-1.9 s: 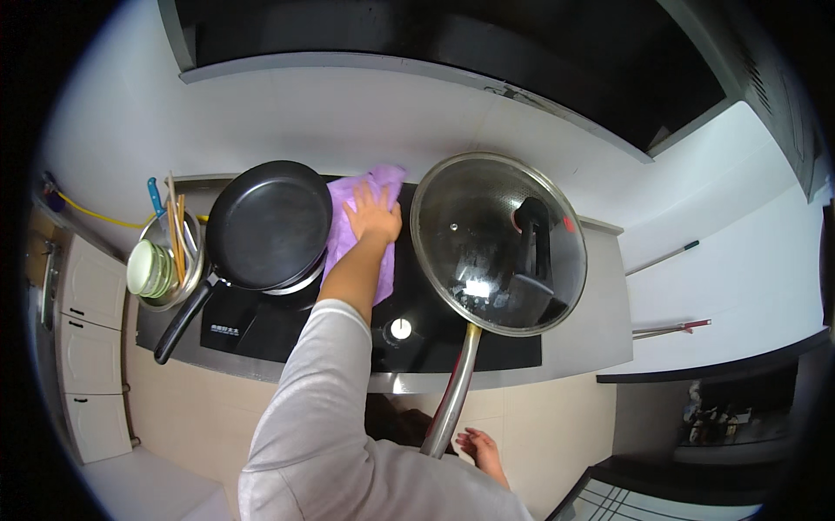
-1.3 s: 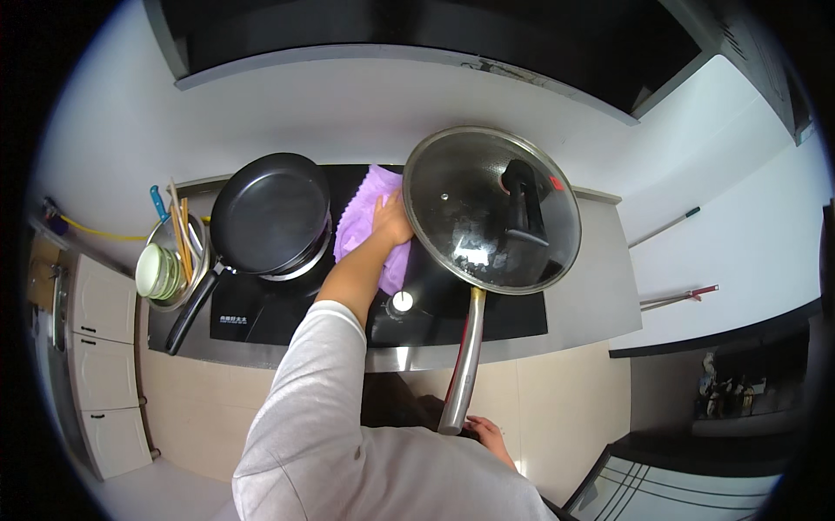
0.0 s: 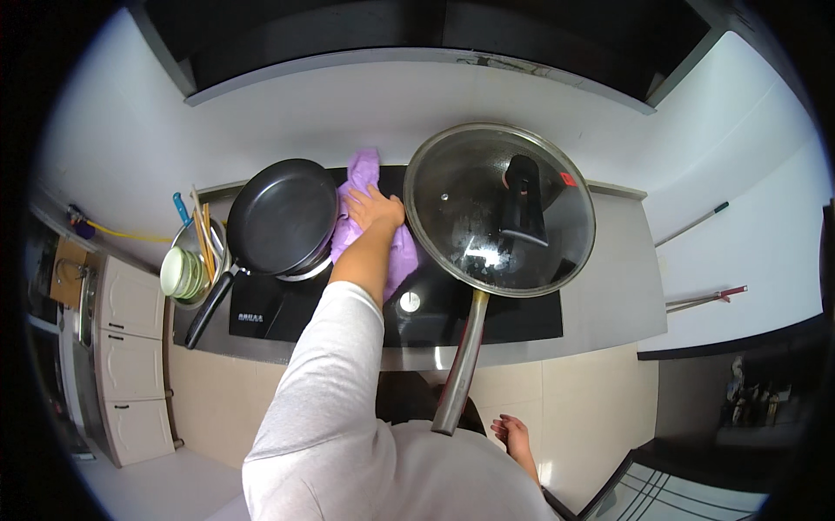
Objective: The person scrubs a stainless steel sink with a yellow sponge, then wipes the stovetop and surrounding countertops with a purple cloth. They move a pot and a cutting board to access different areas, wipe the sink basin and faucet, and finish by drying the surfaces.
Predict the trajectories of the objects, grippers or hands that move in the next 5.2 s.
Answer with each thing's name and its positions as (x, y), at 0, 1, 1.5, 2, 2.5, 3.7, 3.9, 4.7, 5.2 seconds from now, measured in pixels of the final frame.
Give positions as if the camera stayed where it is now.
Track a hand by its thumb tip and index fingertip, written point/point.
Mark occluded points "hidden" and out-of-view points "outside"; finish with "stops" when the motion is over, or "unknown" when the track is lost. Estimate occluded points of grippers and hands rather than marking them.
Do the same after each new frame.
purple cleaning cloth: (369, 219) (381, 230) (384, 262) (364, 263) (366, 281) (338, 308) (372, 260) (401, 274) (483, 403)
left hand: (392, 196)/(365, 185) (435, 227)/(432, 212) (442, 285)/(438, 276) (402, 256)/(390, 256) (402, 299)/(385, 278) (349, 283)/(360, 267) (372, 261)/(387, 259) (458, 317)/(458, 312) (478, 387)/(492, 381)
right hand: (506, 421)/(500, 415) (509, 428)/(503, 422) (506, 418)/(500, 410) (517, 432)/(512, 424) (501, 413)/(495, 406) (489, 434)/(486, 426) (488, 435)/(484, 428) (496, 432)/(491, 425) (527, 429)/(525, 422)

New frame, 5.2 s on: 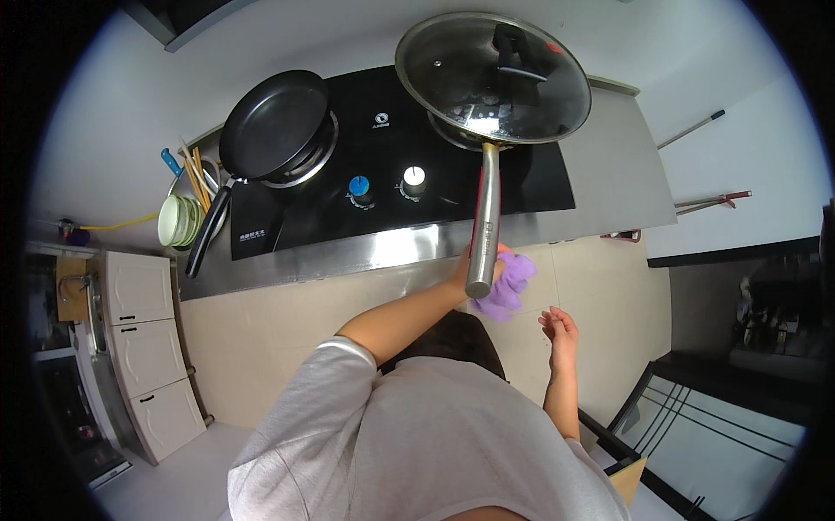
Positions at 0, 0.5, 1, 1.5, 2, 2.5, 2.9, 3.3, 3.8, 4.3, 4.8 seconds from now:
purple cleaning cloth: (505, 284) (398, 186) (398, 215) (537, 308) (585, 300) (537, 187) (549, 171) (541, 126) (515, 73) (503, 78) (527, 73)
left hand: (497, 266)/(511, 258) (392, 164)/(389, 137) (410, 230)/(413, 202) (530, 323)/(550, 306) (567, 310)/(571, 294) (460, 302)/(463, 292) (449, 307)/(450, 297) (511, 321)/(507, 314) (549, 371)/(549, 368) (561, 385)/(558, 384) (549, 392)/(547, 390)
right hand: (553, 315)/(549, 309) (520, 313)/(513, 307) (504, 320)/(500, 314) (543, 335)/(548, 317) (582, 301)/(578, 289) (494, 218)/(488, 189) (533, 195)/(528, 185) (544, 147)/(539, 139) (494, 80)/(486, 79) (466, 69)/(460, 67) (512, 87)/(513, 68)

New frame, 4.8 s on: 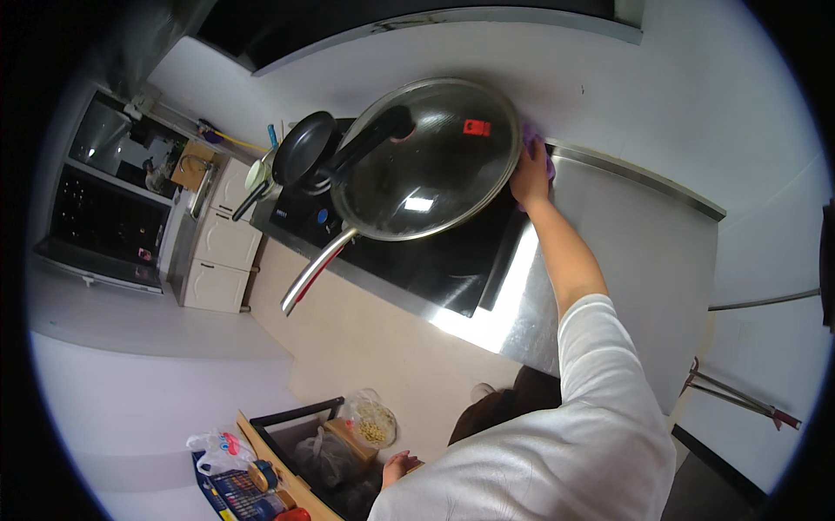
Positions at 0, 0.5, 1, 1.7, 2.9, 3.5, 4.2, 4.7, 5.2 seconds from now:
purple cleaning cloth: (538, 151) (503, 236) (422, 364) (549, 314) (700, 236) (551, 305) (680, 367) (606, 339) (659, 234)
left hand: (403, 455)/(408, 454) (389, 456)/(394, 455) (388, 452)/(394, 448) (399, 433)/(403, 432) (447, 426)/(448, 423) (404, 455)/(406, 453) (394, 438)/(398, 438) (412, 435)/(407, 434) (437, 432)/(438, 426)
right hand: (511, 164)/(520, 142) (482, 265)/(503, 242) (425, 350)/(436, 324) (502, 332)/(493, 311) (690, 231)/(700, 216) (489, 304)/(491, 285) (660, 368)/(679, 356) (559, 345)/(560, 325) (638, 231)/(641, 212)

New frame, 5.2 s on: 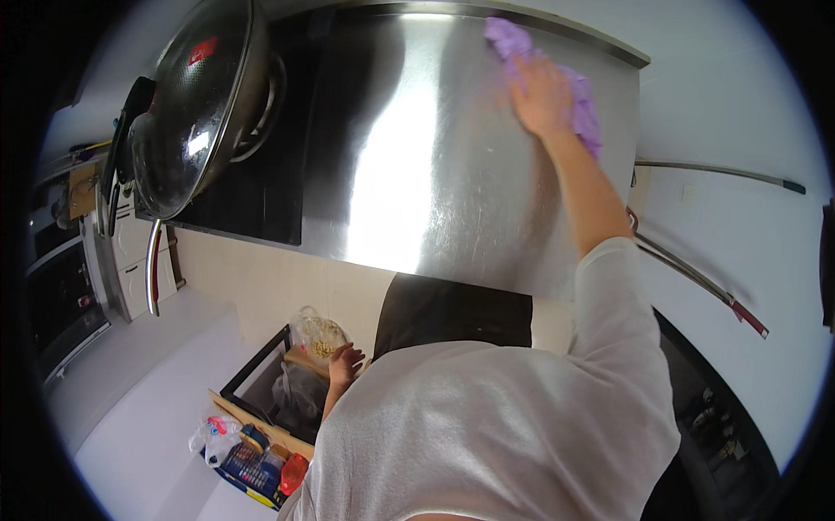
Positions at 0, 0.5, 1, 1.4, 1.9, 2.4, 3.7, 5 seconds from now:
purple cleaning cloth: (548, 81) (616, 97) (608, 204) (509, 260) (377, 224) (527, 107) (382, 222) (232, 220)
left hand: (349, 350)/(351, 342) (358, 358)/(361, 351) (366, 386)/(370, 384) (371, 401)/(375, 404) (378, 398)/(381, 396) (410, 397)/(411, 390) (425, 397)/(429, 394) (331, 383)/(333, 379)
right hand: (515, 80)/(517, 56) (593, 98)/(608, 79) (587, 221)/(607, 206) (459, 260)/(474, 233) (345, 263)/(328, 237) (486, 117)/(485, 87) (384, 259)/(358, 262) (247, 221)/(220, 209)

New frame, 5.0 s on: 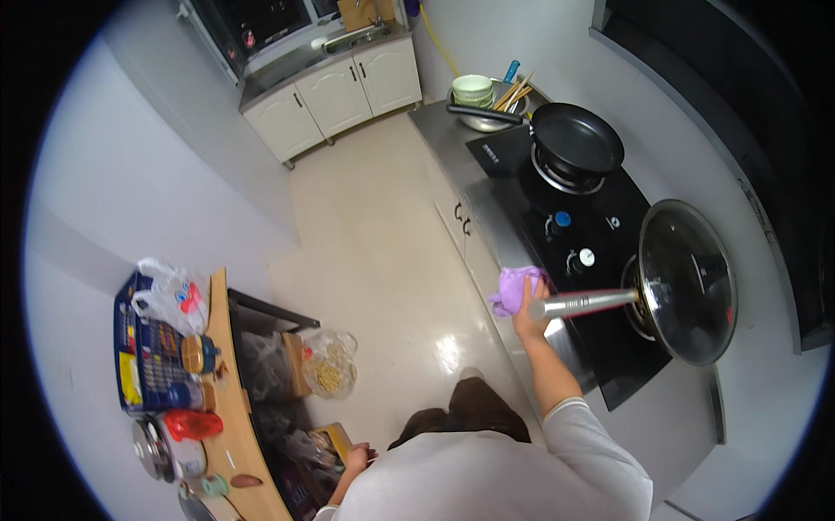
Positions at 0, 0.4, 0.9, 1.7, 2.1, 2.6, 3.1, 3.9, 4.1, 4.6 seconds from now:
purple cleaning cloth: (517, 289) (489, 250) (482, 226) (430, 140) (424, 123) (397, 89) (469, 183) (470, 175) (472, 182) (476, 162)
steel basin with green bowls and utensils: (488, 104) (488, 104) (488, 104) (488, 104) (488, 104) (488, 104) (488, 104) (487, 105) (485, 105) (440, 83)
left hand: (365, 443)/(366, 441) (349, 403)/(343, 400) (308, 294)/(312, 297) (327, 224)/(329, 227) (325, 191)/(323, 193) (338, 144)/(339, 149) (376, 122)/(379, 125) (463, 123)/(464, 135) (455, 122)/(461, 127) (403, 98)/(412, 96)
right hand: (519, 305)/(527, 275) (494, 270)/(505, 239) (486, 246)/(496, 211) (429, 149)/(438, 132) (421, 133)/(429, 117) (403, 97)/(413, 97) (460, 188)/(475, 196) (457, 178)/(475, 182) (456, 183)/(477, 189) (462, 168)/(478, 159)

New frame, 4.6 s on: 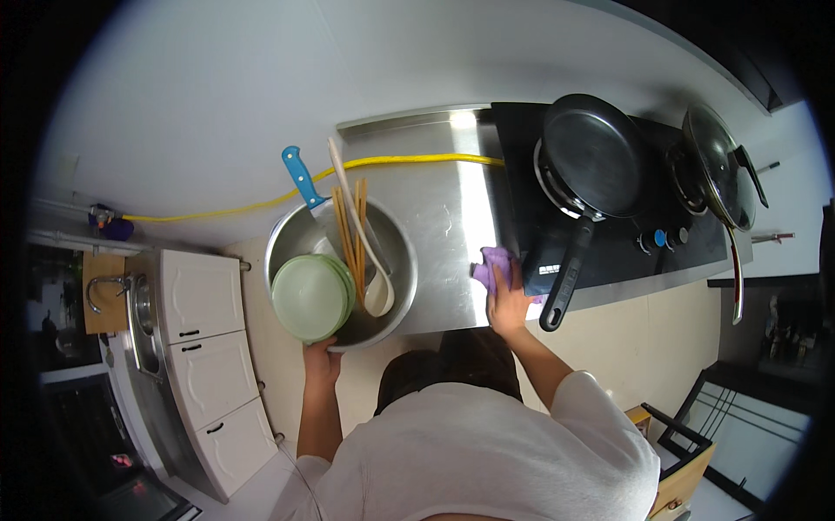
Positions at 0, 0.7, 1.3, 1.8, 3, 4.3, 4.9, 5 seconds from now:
purple cleaning cloth: (494, 270) (391, 259) (447, 235) (457, 232) (385, 306) (616, 297) (541, 300) (501, 298)
steel basin with green bowls and utensils: (341, 274) (286, 352) (287, 356) (276, 370) (301, 347) (416, 231) stops
left hand: (332, 338)/(326, 317) (306, 418)/(299, 398) (301, 418)/(294, 396) (299, 432)/(290, 409) (311, 409)/(305, 390) (403, 284)/(397, 271) (341, 400)/(334, 393) (326, 423)/(323, 414)
right hand: (494, 292)/(496, 267) (387, 279)/(374, 261) (431, 251)/(447, 224) (474, 248)/(482, 227) (379, 345)/(364, 334) (623, 293)/(638, 284) (535, 288)/(530, 292) (487, 293)/(481, 303)

